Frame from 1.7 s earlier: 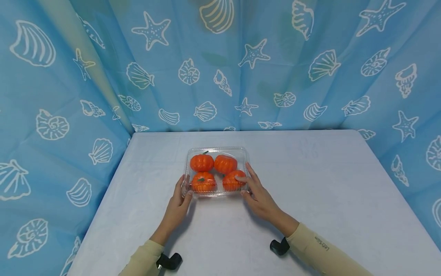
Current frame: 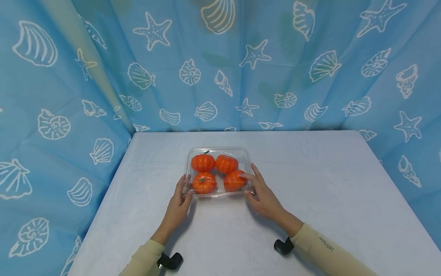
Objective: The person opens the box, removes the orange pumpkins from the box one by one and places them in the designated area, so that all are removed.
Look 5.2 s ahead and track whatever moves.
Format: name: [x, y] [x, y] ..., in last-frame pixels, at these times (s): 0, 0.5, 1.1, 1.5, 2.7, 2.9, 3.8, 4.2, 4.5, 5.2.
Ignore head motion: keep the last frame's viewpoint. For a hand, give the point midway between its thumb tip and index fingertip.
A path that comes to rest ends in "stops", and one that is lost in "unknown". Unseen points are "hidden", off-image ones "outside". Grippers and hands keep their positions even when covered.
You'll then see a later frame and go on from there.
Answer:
right hand: [245, 181] [245, 183] [246, 179] [246, 181] [246, 180] [249, 179] [247, 181] [248, 175] [249, 172] [249, 160]

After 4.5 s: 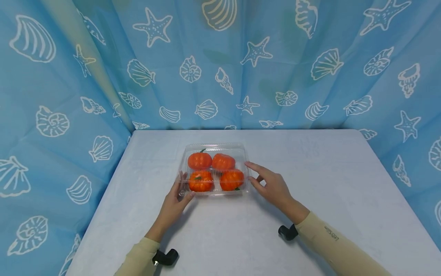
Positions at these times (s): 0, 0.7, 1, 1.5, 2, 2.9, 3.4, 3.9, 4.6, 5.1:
left hand: [193, 180] [193, 181] [192, 182] [192, 182] [195, 181] [193, 183] [193, 184] [192, 186] stops
right hand: [249, 171] [249, 159] [250, 151] [249, 143] [248, 137] [251, 130] [251, 125] [250, 119] [248, 128] [247, 136]

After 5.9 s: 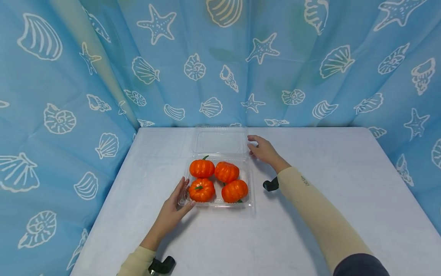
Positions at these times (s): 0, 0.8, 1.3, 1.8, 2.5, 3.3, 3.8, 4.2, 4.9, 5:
right hand: [250, 141] [253, 141] [249, 150] [242, 161] [227, 169] [222, 173] stops

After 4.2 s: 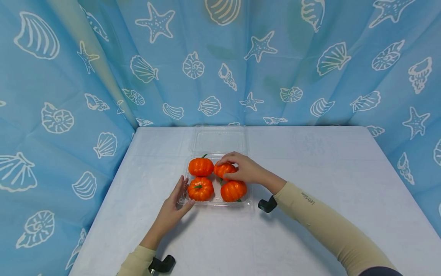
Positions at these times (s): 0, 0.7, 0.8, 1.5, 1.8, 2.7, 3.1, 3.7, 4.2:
small orange pumpkin: [225, 170] [226, 170] [226, 170] [226, 168] [226, 167] [230, 164] [232, 163] [236, 162] [246, 159]
right hand: [224, 170] [223, 171] [223, 171] [227, 167] [228, 165] [235, 161] [236, 160] [242, 159] [253, 156]

